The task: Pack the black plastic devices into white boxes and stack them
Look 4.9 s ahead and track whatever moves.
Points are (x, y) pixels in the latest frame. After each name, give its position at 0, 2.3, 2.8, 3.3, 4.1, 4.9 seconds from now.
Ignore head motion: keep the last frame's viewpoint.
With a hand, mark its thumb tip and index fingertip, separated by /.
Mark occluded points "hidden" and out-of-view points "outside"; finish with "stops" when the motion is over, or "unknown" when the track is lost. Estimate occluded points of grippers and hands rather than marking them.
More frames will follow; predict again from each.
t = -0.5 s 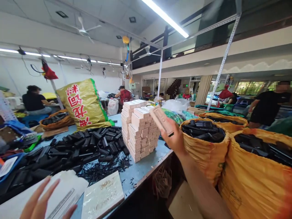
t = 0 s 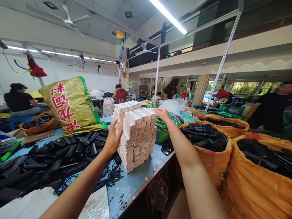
black plastic device: hidden hidden hidden hidden (92, 171) (44, 155)

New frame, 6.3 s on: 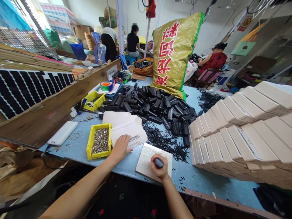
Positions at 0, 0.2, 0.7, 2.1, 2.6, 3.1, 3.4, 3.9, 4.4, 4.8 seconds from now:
black plastic device: (158, 163) (178, 155) (168, 164) hidden hidden (165, 167) (165, 167) (160, 162) (162, 153) (131, 150)
white cardboard box: (129, 136) (129, 136) (129, 136) (137, 163) (147, 168) (138, 169) (135, 170) (130, 175) (142, 154) (130, 153)
left hand: (132, 149)/(132, 139) (129, 146)/(131, 137) (130, 145)/(132, 137) (144, 164)/(146, 166) (137, 179)/(145, 164) (144, 176)/(138, 142) (143, 179)/(139, 144) (132, 158)/(132, 148) (137, 152)/(137, 149) (134, 159)/(130, 146)
right hand: (156, 160)/(158, 160) (179, 151)/(178, 152) (163, 161)/(164, 163) (146, 160)/(147, 149) (168, 172)/(160, 158) (145, 190)/(137, 163) (143, 173)/(139, 161) (162, 165)/(154, 161) (149, 158)/(160, 147) (157, 127)/(155, 128)

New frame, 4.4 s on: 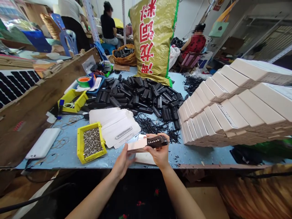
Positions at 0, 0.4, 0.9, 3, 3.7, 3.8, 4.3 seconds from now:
black plastic device: (156, 142) (126, 145) hidden hidden hidden hidden hidden
white cardboard box: (137, 146) (126, 148) (133, 145) hidden hidden hidden hidden
black plastic device: hidden hidden hidden hidden (157, 135) (160, 138) (159, 143)
left hand: (133, 146)/(132, 142) (131, 153)/(124, 141) (136, 151)/(133, 136) (98, 144)/(98, 147) (144, 143)/(143, 142) (144, 144)/(143, 143) (146, 147)/(140, 144)
right hand: (144, 150)/(154, 136) (148, 117)/(147, 118) unknown

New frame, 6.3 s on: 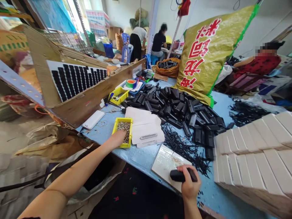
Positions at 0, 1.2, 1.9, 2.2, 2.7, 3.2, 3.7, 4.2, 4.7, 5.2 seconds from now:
black plastic device: (183, 176) (188, 162) (191, 167) (187, 171) (191, 175) (190, 178) (199, 180) (214, 183) stops
white cardboard box: (147, 134) (147, 134) (147, 134) (147, 134) (147, 134) (150, 133) (162, 166) (163, 173) (159, 178) (156, 177)
left hand: (124, 138)/(126, 138) (169, 161)/(163, 156) (164, 161)/(160, 155) (147, 144)/(150, 136) (148, 140)/(148, 134) (150, 142)/(152, 134) (164, 161)/(166, 161) (160, 179)/(165, 165) (166, 182)/(167, 150) (167, 177)/(168, 154)
right hand: (183, 167)/(182, 169) (200, 158)/(196, 160) (195, 164)/(193, 166) (181, 162)/(181, 162) (189, 165)/(192, 162) (180, 165)/(180, 162) (175, 163)/(177, 154) (176, 173)/(170, 164) (172, 171)/(167, 161) (177, 175)/(173, 161)

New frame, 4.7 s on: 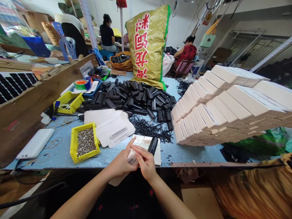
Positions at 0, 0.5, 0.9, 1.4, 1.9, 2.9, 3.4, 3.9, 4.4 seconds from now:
black plastic device: (153, 146) (153, 146) (149, 152) (104, 159) (49, 170) hidden hidden hidden hidden
white cardboard box: (128, 163) (126, 164) (120, 148) (97, 163) (46, 177) (145, 131) (129, 134) (118, 147) (117, 145)
thin black plastic stick: hidden hidden hidden hidden hidden (165, 132) (146, 137) hidden hidden
left hand: (138, 163)/(134, 137) (138, 158)/(137, 140) (119, 137)/(122, 134) (115, 167)/(108, 151) (75, 169)/(63, 163) (146, 138)/(145, 126) (133, 141)/(129, 127) (125, 151)/(121, 136) (127, 152)/(126, 141)
right hand: (138, 152)/(133, 146) (146, 153)/(140, 144) (149, 153)/(151, 145) (121, 150)/(119, 139) (99, 159)/(100, 161) (162, 130)/(164, 127) (147, 137)/(144, 136) (147, 129)/(147, 129) (128, 141)/(127, 138)

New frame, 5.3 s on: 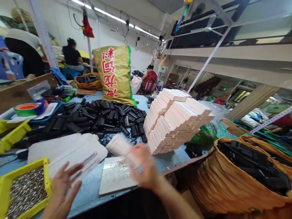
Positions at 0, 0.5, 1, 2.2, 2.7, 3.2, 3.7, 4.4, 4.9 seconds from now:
black plastic device: hidden hidden (105, 123) (113, 162) (114, 162) (118, 162) (117, 163) (114, 166) (101, 174)
left hand: (84, 177)/(76, 159) (34, 199)/(40, 197) (34, 191)/(38, 192) (102, 174)/(97, 172) (102, 175)/(98, 172) (102, 175)/(97, 176) (104, 174)/(97, 175) (100, 178)/(99, 183) (88, 191)/(88, 199)

